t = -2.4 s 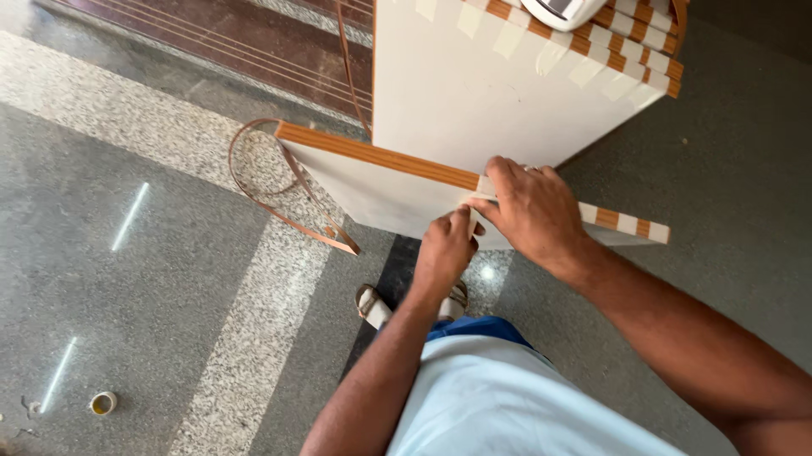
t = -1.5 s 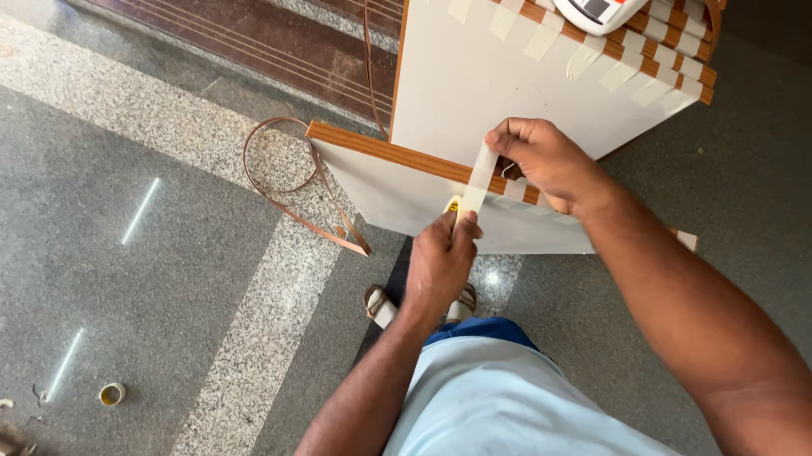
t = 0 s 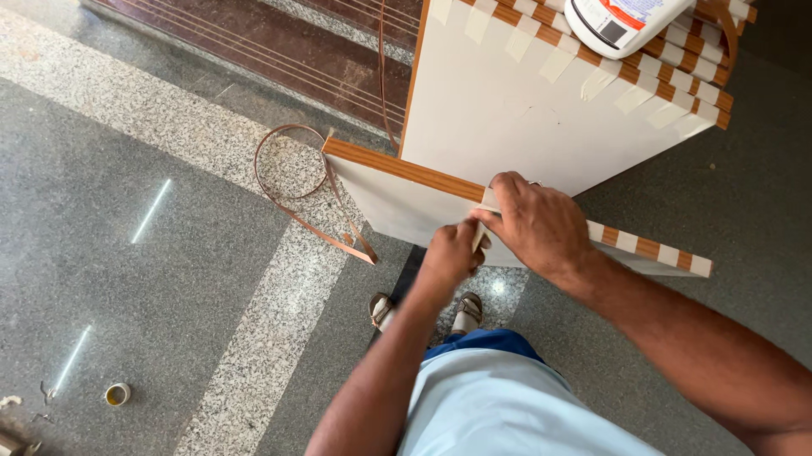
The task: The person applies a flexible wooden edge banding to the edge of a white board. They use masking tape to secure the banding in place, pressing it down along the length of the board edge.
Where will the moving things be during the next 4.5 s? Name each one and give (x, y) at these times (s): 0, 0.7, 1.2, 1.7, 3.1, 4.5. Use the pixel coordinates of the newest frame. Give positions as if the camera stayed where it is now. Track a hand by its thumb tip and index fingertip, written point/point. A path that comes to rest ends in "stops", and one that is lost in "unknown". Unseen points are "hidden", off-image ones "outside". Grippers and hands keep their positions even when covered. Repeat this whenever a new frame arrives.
white board: (438, 215) (482, 233) (484, 228) (484, 235) (474, 238) (456, 218)
masking tape roll: (478, 234) (443, 229) (447, 211) (453, 213) (411, 225) (420, 194)
wood-grain edge banding strip: (400, 168) (380, 154) (380, 154) (380, 154) (380, 154) (359, 135)
left hand: (478, 227)/(489, 256) (454, 224)/(459, 247) (452, 205)/(459, 237) (458, 202)/(460, 239) (433, 248)/(439, 240) (429, 175)/(434, 212)
right hand: (473, 217)/(504, 192) (468, 162)/(483, 173) (458, 164)/(471, 170) (460, 196)/(473, 179) (437, 223)/(442, 179) (418, 170)/(440, 160)

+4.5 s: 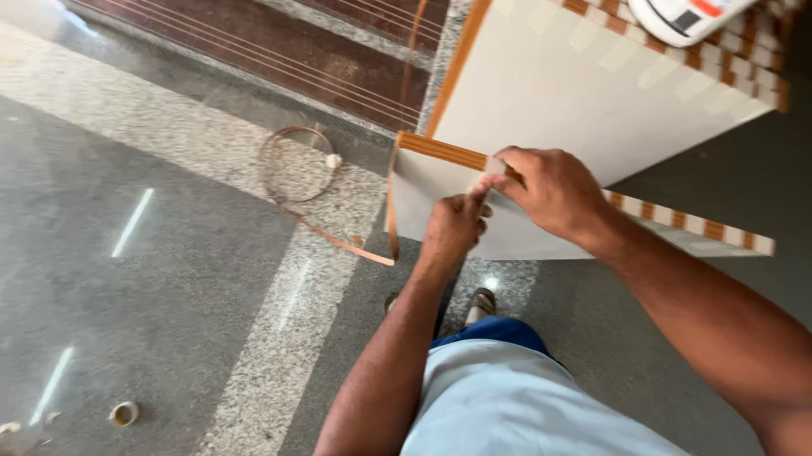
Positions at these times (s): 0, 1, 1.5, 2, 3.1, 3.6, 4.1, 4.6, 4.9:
white board: (527, 228) (529, 227) (524, 216) (522, 220) (520, 231) (516, 224) (547, 217) (533, 212) (514, 219)
masking tape roll: (477, 203) (468, 205) (449, 193) (450, 200) (431, 200) (423, 186) (433, 188) (444, 190) (462, 237)
left hand: (489, 183)/(491, 220) (474, 206)/(481, 225) (454, 185)/(463, 210) (451, 180)/(459, 214) (444, 213)/(452, 219) (426, 182)/(437, 207) (436, 172)/(443, 211) (438, 179)/(455, 204) (464, 198)/(476, 227)
right hand: (488, 181)/(503, 169) (478, 160)/(489, 159) (464, 130)/(475, 136) (456, 149)/(457, 148) (439, 190)/(446, 163) (437, 116)/(447, 119) (440, 144)/(429, 153) (435, 170)/(462, 153) (441, 169)/(464, 139)

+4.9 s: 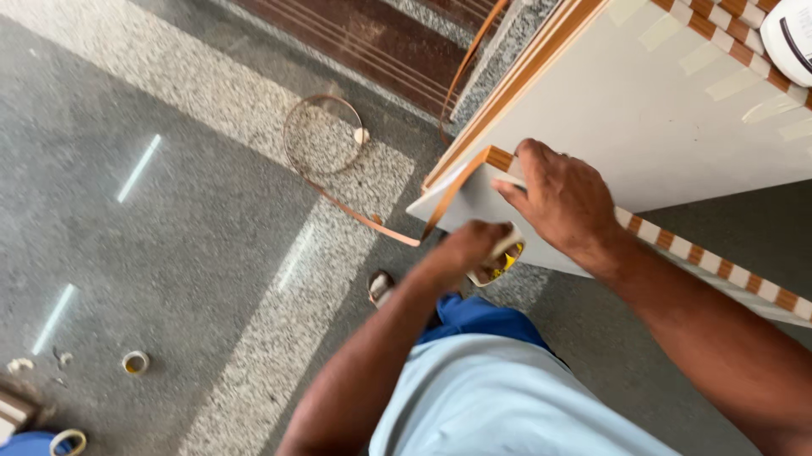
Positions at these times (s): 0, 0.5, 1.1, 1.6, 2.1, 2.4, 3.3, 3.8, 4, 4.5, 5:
white board: (565, 253) (568, 240) (554, 236) (553, 240) (550, 249) (546, 248) (536, 246) (538, 237) (535, 239) (534, 241) (529, 245)
masking tape roll: (497, 257) (471, 211) (475, 191) (470, 186) (484, 187) (489, 241) (459, 148) (445, 151) (442, 149) (442, 152) (418, 163)
wood-grain edge banding strip: (490, 153) (480, 152) (480, 152) (466, 159) (461, 160) (458, 170) (455, 149) (452, 154) (451, 155) (451, 158) (449, 168)
left hand: (507, 219)/(512, 249) (504, 211)/(495, 225) (480, 183)/(483, 208) (483, 171)/(482, 210) (478, 173)/(486, 204) (488, 221)/(490, 240) (471, 186)/(474, 159) (463, 173)/(451, 132) (456, 173)/(441, 130) (457, 178)/(452, 143) (454, 185)/(424, 144)
right hand: (495, 190)/(524, 163) (518, 139)/(524, 146) (500, 130)/(509, 137) (483, 139)/(481, 157) (479, 170)/(504, 149) (479, 178)/(504, 138) (487, 167)/(494, 116) (488, 160)/(486, 124) (485, 159)/(485, 129) (487, 160)/(490, 126) (481, 174)/(496, 130)

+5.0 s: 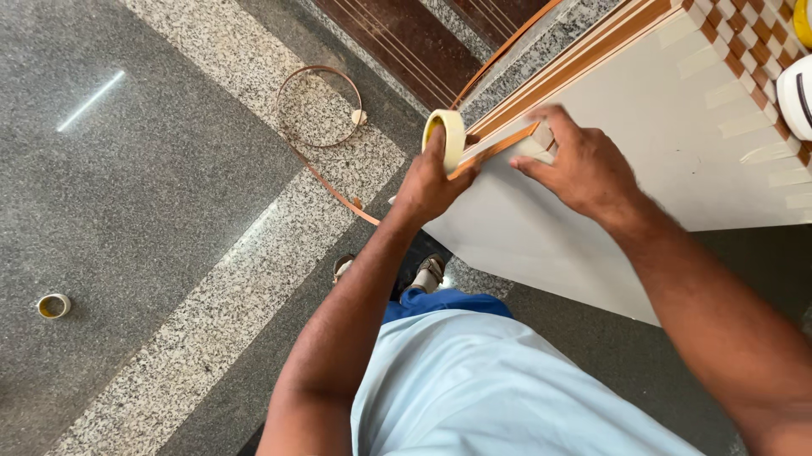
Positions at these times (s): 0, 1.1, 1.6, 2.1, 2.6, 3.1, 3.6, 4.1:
white board: (546, 241) (614, 287) (690, 355) (717, 373) (696, 375) (648, 357) (617, 355) (610, 353)
masking tape roll: (444, 141) (477, 172) (505, 237) (537, 264) (533, 260) (505, 241) (475, 227) (496, 238)
wood-grain edge banding strip: (495, 147) (559, 222) (637, 318) (640, 329) (648, 335) (603, 316) (570, 314) (562, 314)
left hand: (476, 170)/(453, 123) (486, 206)/(485, 177) (522, 280)/(511, 234) (555, 314)/(543, 274) (542, 279)/(545, 265) (506, 267)/(514, 237) (472, 252)/(483, 227) (492, 257)/(510, 238)
right hand: (513, 163)/(536, 121) (702, 300)/(729, 283) (811, 416)/outside outside (805, 431)/outside (756, 424)/(769, 422) (716, 443)/(730, 430) (699, 448)/(711, 442)

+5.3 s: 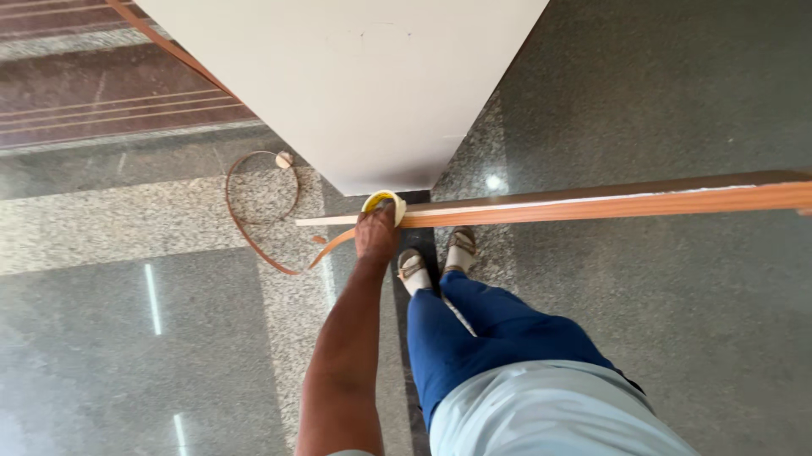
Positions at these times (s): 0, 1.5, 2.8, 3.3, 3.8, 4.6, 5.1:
white board: (558, 203) (363, 197) hidden (362, 201) (382, 190) (442, 158) (431, 150)
masking tape roll: (383, 210) (164, 187) (18, 163) (30, 225) (112, 203) (518, 122) (516, 128)
wood-grain edge banding strip: (488, 215) (378, 165) (263, 143) (274, 182) (334, 166) (507, 122) (497, 117)
left hand: (391, 221)/(390, 206) (206, 205)/(189, 192) outside (47, 198)/(21, 206) (109, 187)/(99, 199) (539, 138)/(534, 123) (537, 144)/(530, 129)
right hand: (732, 196)/(741, 180) (553, 137)/(547, 127) unknown

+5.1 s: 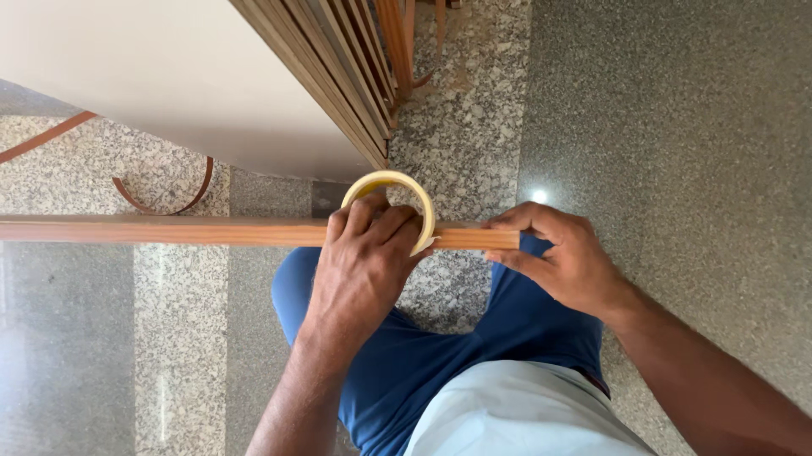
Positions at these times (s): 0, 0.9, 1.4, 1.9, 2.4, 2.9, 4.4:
white board: (241, 227) (239, 251) (228, 259) (227, 266) (232, 252) (232, 252) (214, 263)
masking tape roll: (388, 214) (392, 195) (394, 204) (480, 293) (488, 279) (484, 263) (500, 259)
wood-grain edge banding strip: (228, 234) (195, 263) (195, 264) (195, 264) (195, 264) (195, 264) (180, 255)
left hand: (428, 249)/(420, 220) (431, 244)/(419, 204) (449, 264)/(417, 229) (499, 331)/(510, 320) (501, 285)/(514, 306) (492, 270)/(507, 292) (496, 243)/(519, 277)
right hand: (495, 252)/(495, 227) (573, 171)/(551, 163) (594, 193)/(528, 195) (497, 307)/(487, 256) (502, 186)/(504, 185) (482, 179)/(503, 174) (494, 247)/(505, 198)

